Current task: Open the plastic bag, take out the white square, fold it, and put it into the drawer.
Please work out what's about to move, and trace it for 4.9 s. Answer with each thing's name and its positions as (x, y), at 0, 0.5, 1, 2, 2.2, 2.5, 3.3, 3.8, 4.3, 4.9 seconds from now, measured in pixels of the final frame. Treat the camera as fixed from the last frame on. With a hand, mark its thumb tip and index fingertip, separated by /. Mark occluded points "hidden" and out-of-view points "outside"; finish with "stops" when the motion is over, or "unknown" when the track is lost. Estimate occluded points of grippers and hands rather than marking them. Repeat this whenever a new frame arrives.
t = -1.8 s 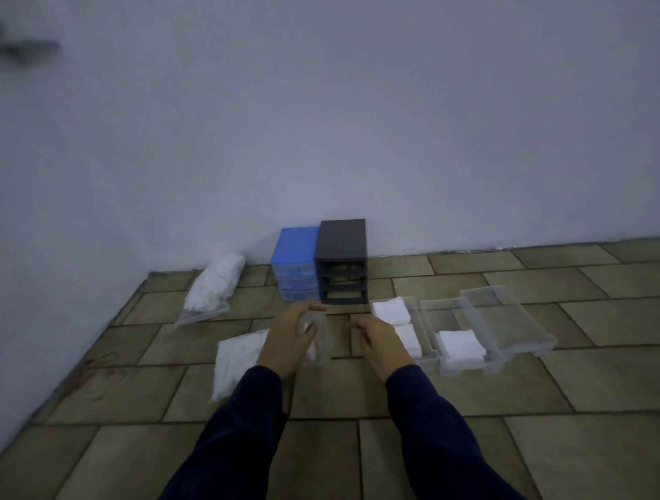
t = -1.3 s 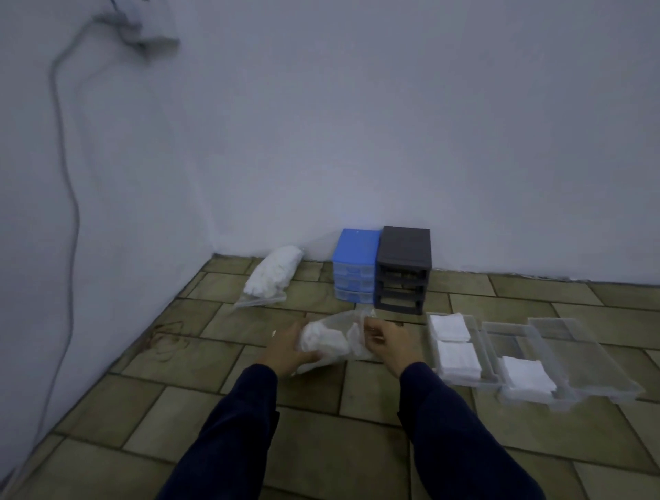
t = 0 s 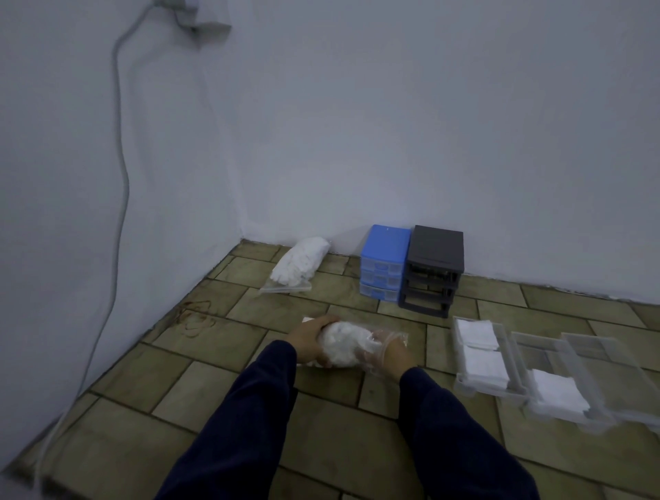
stack of white squares: hidden (376, 334) (386, 341) (435, 302) (432, 298) (435, 295) (422, 304) (422, 293) (435, 292) (430, 290)
left hand: (334, 362)/(339, 317) (334, 361)/(340, 317) (334, 360)/(339, 318) (419, 294)/(417, 300) (415, 288)/(416, 291) (411, 283)/(413, 282) (426, 271)/(415, 259) (415, 281)/(425, 283) (425, 296)/(432, 286) (411, 291)/(415, 285)

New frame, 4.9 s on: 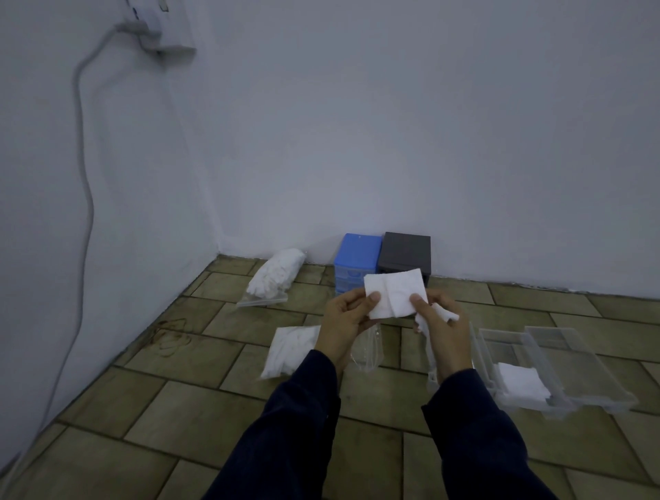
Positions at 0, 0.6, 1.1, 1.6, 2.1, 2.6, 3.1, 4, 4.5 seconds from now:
stack of white squares: (395, 293) (391, 294) (392, 296) (371, 296) (387, 307) (383, 305) (393, 305) (389, 310) (377, 312)
left hand: (378, 295)/(382, 289) (377, 293)/(389, 291) (383, 286)/(393, 288) (363, 300)/(361, 286) (383, 304)/(362, 276) (374, 306)/(366, 302) (379, 306)/(386, 289) (381, 303)/(385, 294) (371, 306)/(387, 309)
right hand: (412, 294)/(411, 297) (395, 299)/(402, 309) (394, 298)/(405, 314) (426, 300)/(417, 305) (402, 301)/(402, 300) (390, 306)/(396, 312) (396, 303)/(412, 299) (393, 307)/(414, 301) (406, 314)/(415, 285)

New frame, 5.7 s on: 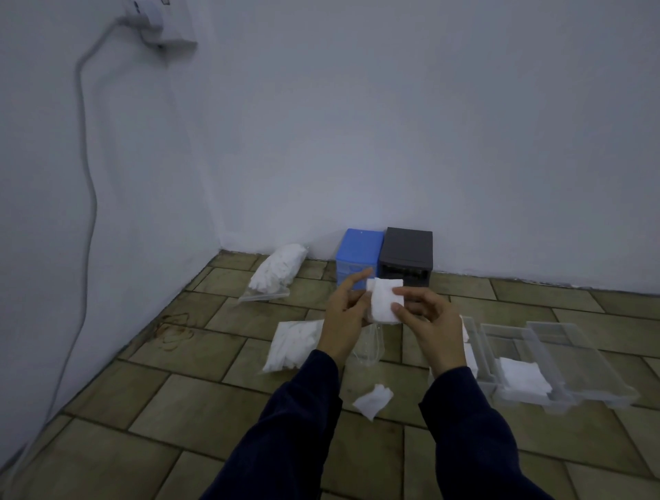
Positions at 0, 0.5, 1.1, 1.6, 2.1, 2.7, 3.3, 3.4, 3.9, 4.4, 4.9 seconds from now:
clear plastic bag of white squares: (297, 343) (297, 343) (297, 343) (297, 343) (297, 343) (297, 343) (297, 343) (297, 343) (297, 343) (297, 343) (326, 348)
stack of white squares: (386, 300) (376, 300) (368, 308) (364, 309) (382, 325) (376, 305) (388, 306) (388, 306) (386, 305) (348, 303) (316, 314)
white square: (373, 401) (373, 401) (370, 400) (377, 343) (394, 307) (405, 305) hidden hidden hidden hidden hidden
left hand: (366, 290)/(373, 268) (369, 295)/(363, 278) (359, 303)/(373, 295) (357, 304)/(370, 300) (387, 304)/(387, 305) (374, 303)/(383, 288) (373, 295)/(377, 276) (372, 294)/(376, 276) (382, 301)/(374, 275) (348, 304)/(340, 292) (313, 308)/(310, 307)
right hand: (391, 307)/(395, 292) (389, 312)/(391, 295) (379, 401)/(374, 381) (382, 351)/(383, 333) (392, 313)/(392, 306) (410, 303)/(424, 299) (389, 310)/(393, 291) (388, 311)/(394, 291) (383, 312)/(389, 287) (395, 320)/(391, 307) (359, 352)/(356, 343)

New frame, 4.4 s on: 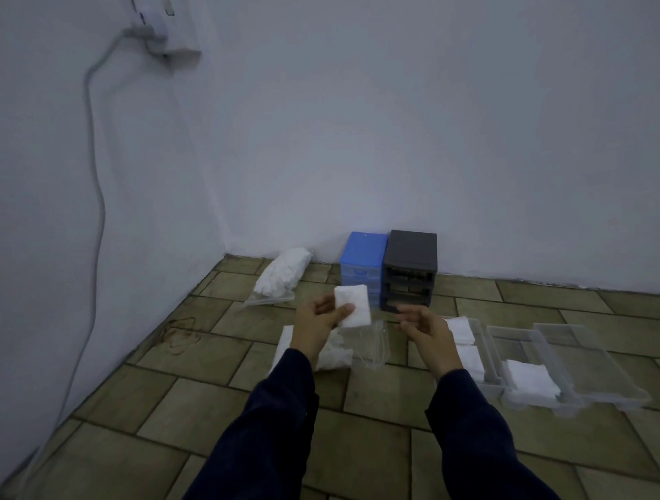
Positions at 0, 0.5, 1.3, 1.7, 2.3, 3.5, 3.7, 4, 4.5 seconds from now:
stack of white squares: (353, 306) (321, 317) (320, 319) (323, 319) (333, 308) (376, 321) (380, 327) (382, 330) (379, 317)
white square: hidden hidden hidden (354, 349) (409, 314) (411, 338) (412, 339) (412, 340) (409, 330)
left hand: (352, 308)/(344, 295) (318, 311)/(314, 310) (317, 314)/(317, 315) (320, 314)/(320, 316) (333, 305)/(329, 306) (373, 309)/(381, 304) (377, 321)/(386, 313) (373, 314)/(387, 315) (371, 313)/(377, 298)
right hand: (400, 322)/(395, 309) (364, 355)/(361, 346) (355, 351)/(356, 348) (350, 356)/(350, 349) (405, 312)/(407, 301) (387, 324)/(377, 318) (389, 326)/(372, 319) (391, 326)/(373, 322) (384, 319)/(406, 308)

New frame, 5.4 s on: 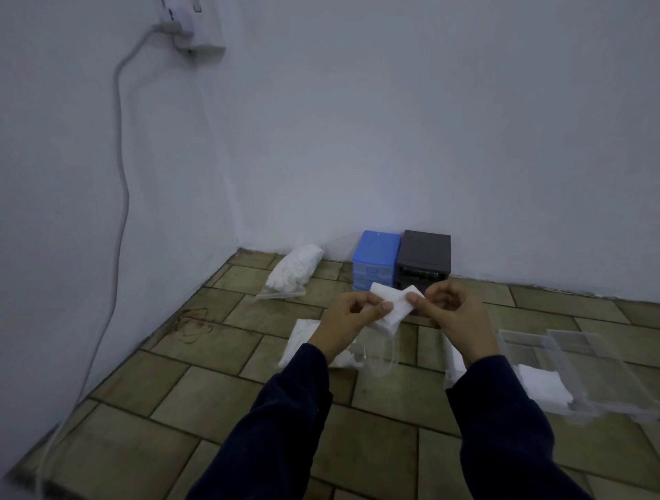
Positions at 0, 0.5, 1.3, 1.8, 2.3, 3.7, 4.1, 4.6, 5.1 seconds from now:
clear plastic bag of white squares: (343, 354) (343, 354) (343, 354) (343, 354) (343, 354) (329, 348) (354, 343) stops
stack of white squares: (389, 306) (386, 300) (401, 313) (382, 307) (334, 314) (328, 316) (328, 310) (373, 295) (392, 290)
white square: hidden hidden hidden hidden hidden hidden (398, 335) (418, 300) (419, 294)
left hand: (391, 305)/(392, 311) (391, 309)/(389, 300) (403, 323)/(405, 297) (375, 309)/(370, 278) (331, 315)/(328, 308) (326, 319)/(325, 315) (327, 314)/(321, 312) (370, 295)/(367, 290) (383, 287)/(394, 291)
right hand: (407, 296)/(421, 294) (409, 295)/(405, 292) (398, 308)/(419, 273) (396, 313)/(400, 303) (386, 351)/(389, 344) (356, 353)/(359, 358) (407, 338)/(401, 331) (417, 303)/(414, 294) (405, 301)/(413, 287)

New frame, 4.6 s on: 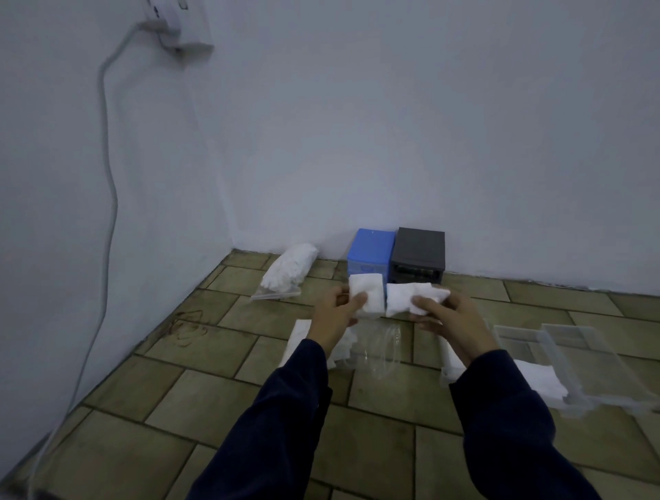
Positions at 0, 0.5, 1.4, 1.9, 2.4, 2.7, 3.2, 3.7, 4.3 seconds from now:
stack of white squares: (367, 294) (386, 288) (375, 292) (375, 289) (384, 288) (386, 289) (385, 285) (387, 288) (392, 294)
white square: (412, 298) (413, 292) (419, 290) (427, 287) (437, 290) (438, 289) (440, 284) stops
left hand: (364, 293)/(362, 289) (377, 285)/(388, 289) (366, 295)/(380, 298) (390, 293)/(386, 292) (383, 288)/(375, 292) (383, 288)/(384, 283) (383, 282)/(385, 287) (375, 295)/(361, 262) (381, 286)/(387, 274)
right hand: (411, 300)/(409, 292) (400, 299)/(407, 285) (406, 291)/(412, 280) (413, 286)/(404, 285) (400, 290)/(422, 297) (397, 297)/(422, 297) (399, 289)/(423, 287) (396, 294)/(412, 287) (392, 293)/(417, 284)

